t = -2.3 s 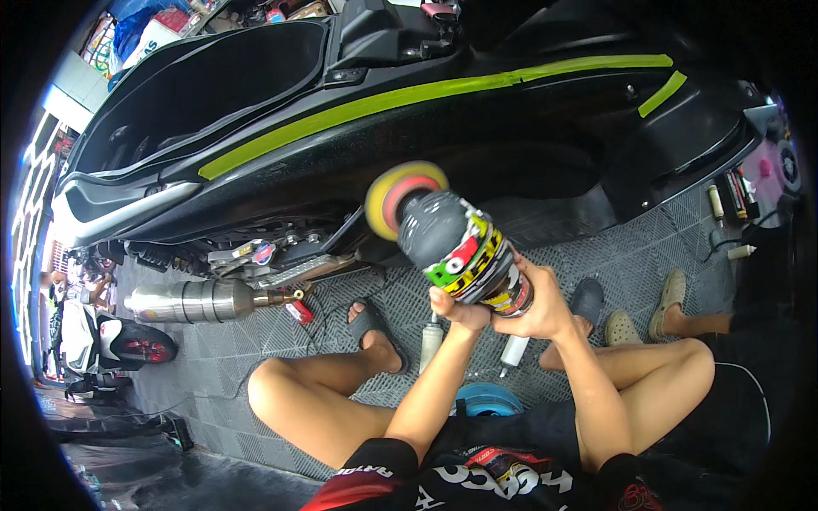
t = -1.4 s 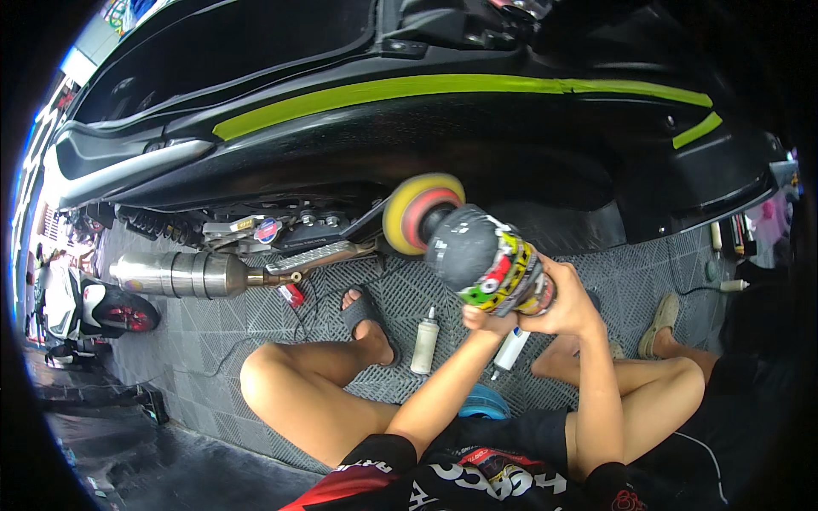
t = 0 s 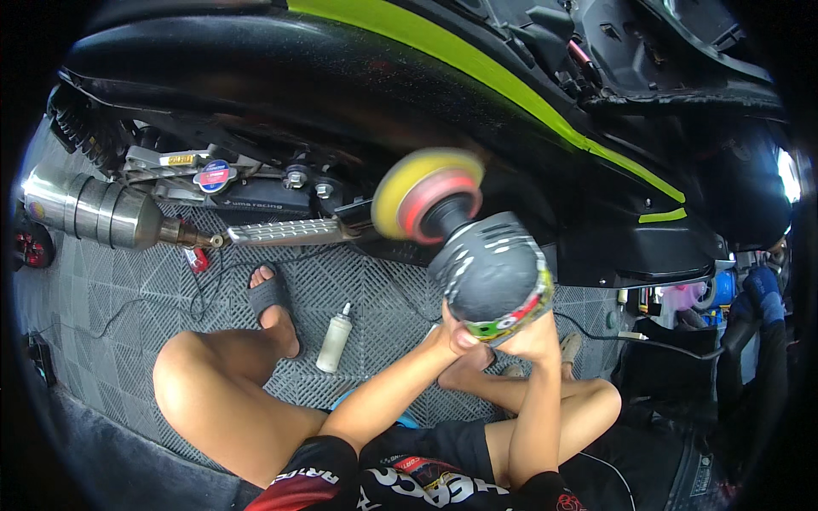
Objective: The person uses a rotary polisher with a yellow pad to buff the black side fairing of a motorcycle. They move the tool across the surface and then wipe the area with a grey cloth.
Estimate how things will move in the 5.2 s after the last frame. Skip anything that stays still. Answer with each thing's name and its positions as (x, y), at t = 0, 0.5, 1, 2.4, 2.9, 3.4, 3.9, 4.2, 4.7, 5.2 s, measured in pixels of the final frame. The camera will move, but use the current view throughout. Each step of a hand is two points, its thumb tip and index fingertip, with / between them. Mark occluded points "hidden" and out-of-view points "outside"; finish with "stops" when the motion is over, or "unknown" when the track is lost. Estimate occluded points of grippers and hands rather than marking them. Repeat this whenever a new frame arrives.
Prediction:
sticker-covered rotary polisher: (493, 281) (497, 284) (525, 270) (566, 246) (577, 228) (577, 220) (630, 250) (600, 238) (660, 257) (669, 245)
yellow foam polishing pad: (424, 189) (440, 178) (487, 188) (566, 170) (613, 163) (610, 162) (639, 184) (589, 173) (621, 195) (622, 196)
left hand: (478, 331)/(491, 263) (465, 321)/(492, 264) (516, 315)/(508, 260) (566, 213)/(574, 237) (594, 195)/(594, 213) (588, 191)/(599, 218) (635, 211)/(639, 251) (587, 202)/(620, 249) (643, 205)/(674, 256) (653, 186)/(683, 242)
right hand: (476, 330)/(495, 273) (473, 333)/(491, 285) (446, 328)/(466, 285) (515, 302)/(529, 279) (533, 267)/(557, 248) (537, 274)/(557, 248) (573, 284)/(581, 275) (558, 304)/(577, 284) (621, 319)/(649, 299) (640, 312)/(658, 294)

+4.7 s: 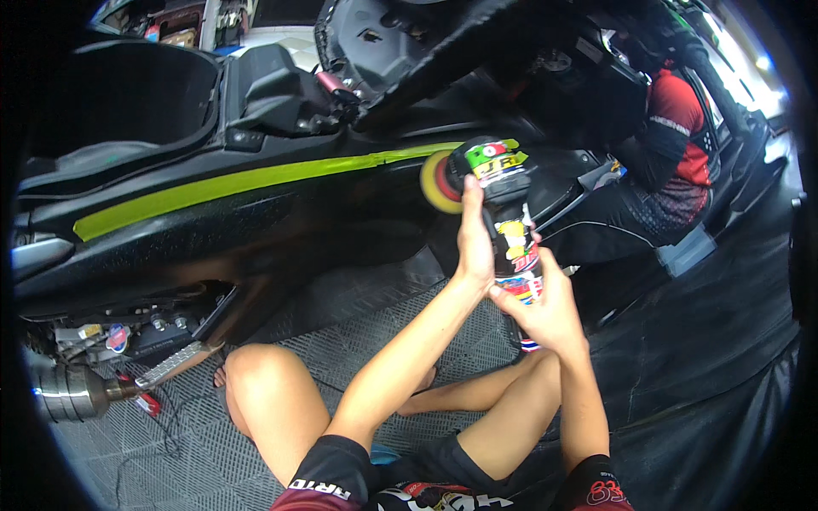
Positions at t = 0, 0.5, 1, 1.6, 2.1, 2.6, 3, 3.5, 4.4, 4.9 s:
sticker-covered rotary polisher: (506, 215) (504, 201) (451, 235) (416, 256) (417, 258) (410, 262) (415, 283) (376, 375) (343, 390) (343, 401)
yellow foam polishing pad: (437, 183) (440, 185) (372, 192) (321, 221) (321, 222) (309, 217) (317, 245) (395, 335) (378, 340) (380, 355)
left hand: (461, 180)/(522, 205) (458, 159)/(523, 188) (444, 209)/(464, 220) (429, 260)/(434, 243) (425, 258)/(432, 245) (405, 264)/(424, 247) (435, 336)/(432, 273) (374, 391)/(369, 355) (351, 365)/(346, 360) (355, 372)/(348, 367)
right hand: (495, 291)/(520, 255) (501, 279)/(520, 249) (440, 315)/(447, 281) (423, 350)/(425, 296) (413, 347)/(418, 304) (402, 355)/(407, 303) (414, 372)/(405, 331) (427, 450)/(392, 405) (111, 81)/(130, 79) (74, 103)/(98, 99)

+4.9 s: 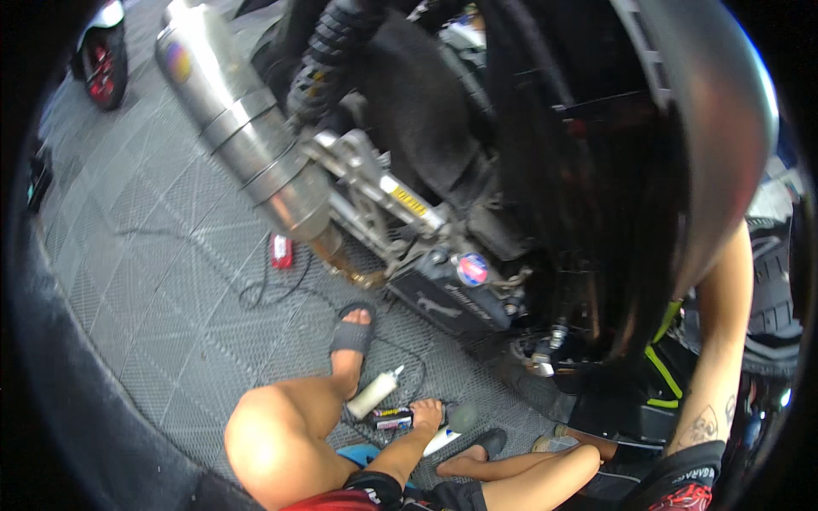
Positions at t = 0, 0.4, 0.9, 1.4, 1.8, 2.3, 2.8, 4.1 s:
left hand: (438, 411)/(433, 403) (429, 411)/(424, 400) (429, 412)/(416, 394) (462, 432)/(461, 416) (503, 459)/(501, 425) unknown
right hand: (598, 79)/(583, 89) (662, 50)/(601, 46) (619, 412)/(585, 419) (572, 441)/(566, 442) (574, 404)/(551, 412) (573, 402)/(551, 410) (581, 422)/(563, 426) (578, 484)/(569, 461)

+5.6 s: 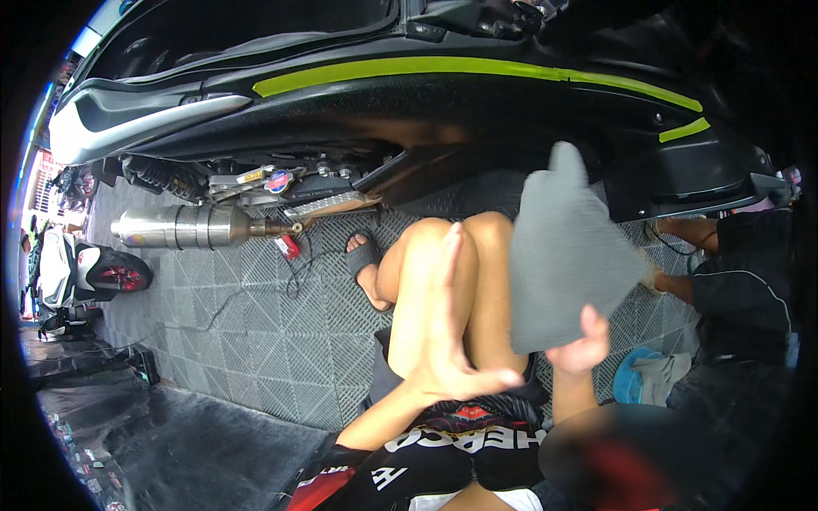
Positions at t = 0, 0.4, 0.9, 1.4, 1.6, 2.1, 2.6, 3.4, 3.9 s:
grey microfiber cloth: (569, 262) (326, 275) (342, 303) (500, 361) (494, 328) (661, 257) (546, 246) (534, 112) (281, 162)
left hand: (506, 358)/(438, 245) (313, 334)/(335, 278) (293, 374)/(312, 326) (461, 348)/(473, 330) (460, 303)/(464, 294) (217, 298)/(199, 250) (468, 207)/(459, 174) (273, 343)/(266, 297) (246, 352)/(258, 324)
right hand: (583, 313)/(544, 262) (734, 312)/(715, 209) (683, 259)/(664, 210) (573, 305)/(520, 248) (530, 326)/(506, 291) (652, 309)/(639, 269) (616, 272)/(587, 236) (480, 142)/(508, 93) (278, 217)/(236, 164)

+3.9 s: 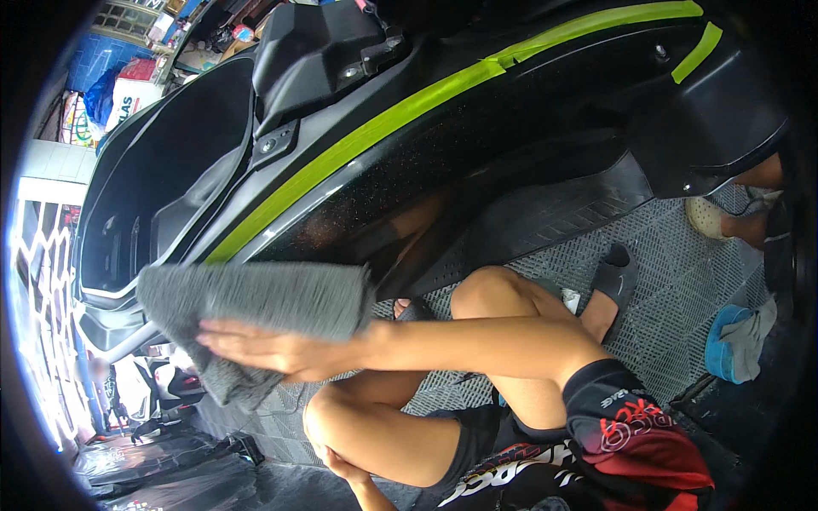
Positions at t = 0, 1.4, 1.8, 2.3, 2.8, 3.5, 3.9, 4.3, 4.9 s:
grey microfiber cloth: (253, 319) (353, 260) (484, 193) (196, 325) (283, 246) (344, 227) (253, 268) (521, 170) (473, 215)
left hand: (314, 448)/(321, 419) (310, 455)/(323, 426) (320, 456)/(327, 421) (335, 440)/(328, 401) (357, 429)/(338, 394) (345, 432)/(333, 394) (365, 423)/(345, 385) (363, 421)/(344, 383) (347, 430)/(335, 391)
right hand: (275, 365)/(212, 347) (398, 318)/(331, 304) (488, 252)/(451, 231) (191, 373)/(164, 355) (305, 312)/(271, 308) (364, 291)/(300, 199) (280, 344)/(203, 314) (490, 203)/(517, 134) (445, 248)/(436, 243)

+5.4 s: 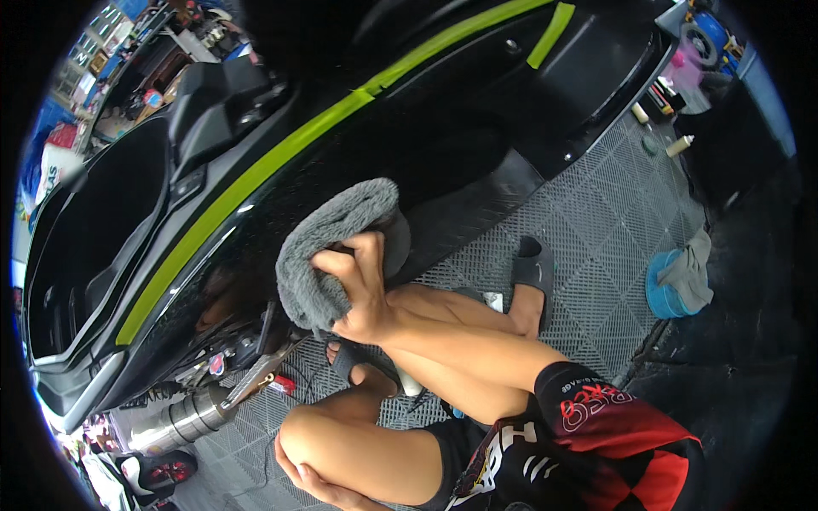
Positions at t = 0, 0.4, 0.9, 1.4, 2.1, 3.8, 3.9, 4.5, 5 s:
grey microfiber cloth: (330, 249) (499, 148) (373, 156) (482, 127) (440, 334) hidden hidden (173, 105) (173, 105)
left hand: (298, 463)/(281, 427) (292, 472)/(280, 438) (288, 485)/(278, 454) (295, 485)/(278, 452) (407, 453)/(324, 391) (355, 212)/(317, 179) (411, 266)/(382, 231) (426, 360)/(410, 359) (403, 387)/(380, 366)
right hand: (336, 268)/(345, 225) (496, 137)/(508, 124) (356, 211)/(357, 155) (462, 127)/(476, 105) (498, 405)/(410, 344) (545, 400)/(542, 377) (543, 396)/(542, 374) (441, 345)/(435, 293) (443, 310)/(437, 296)

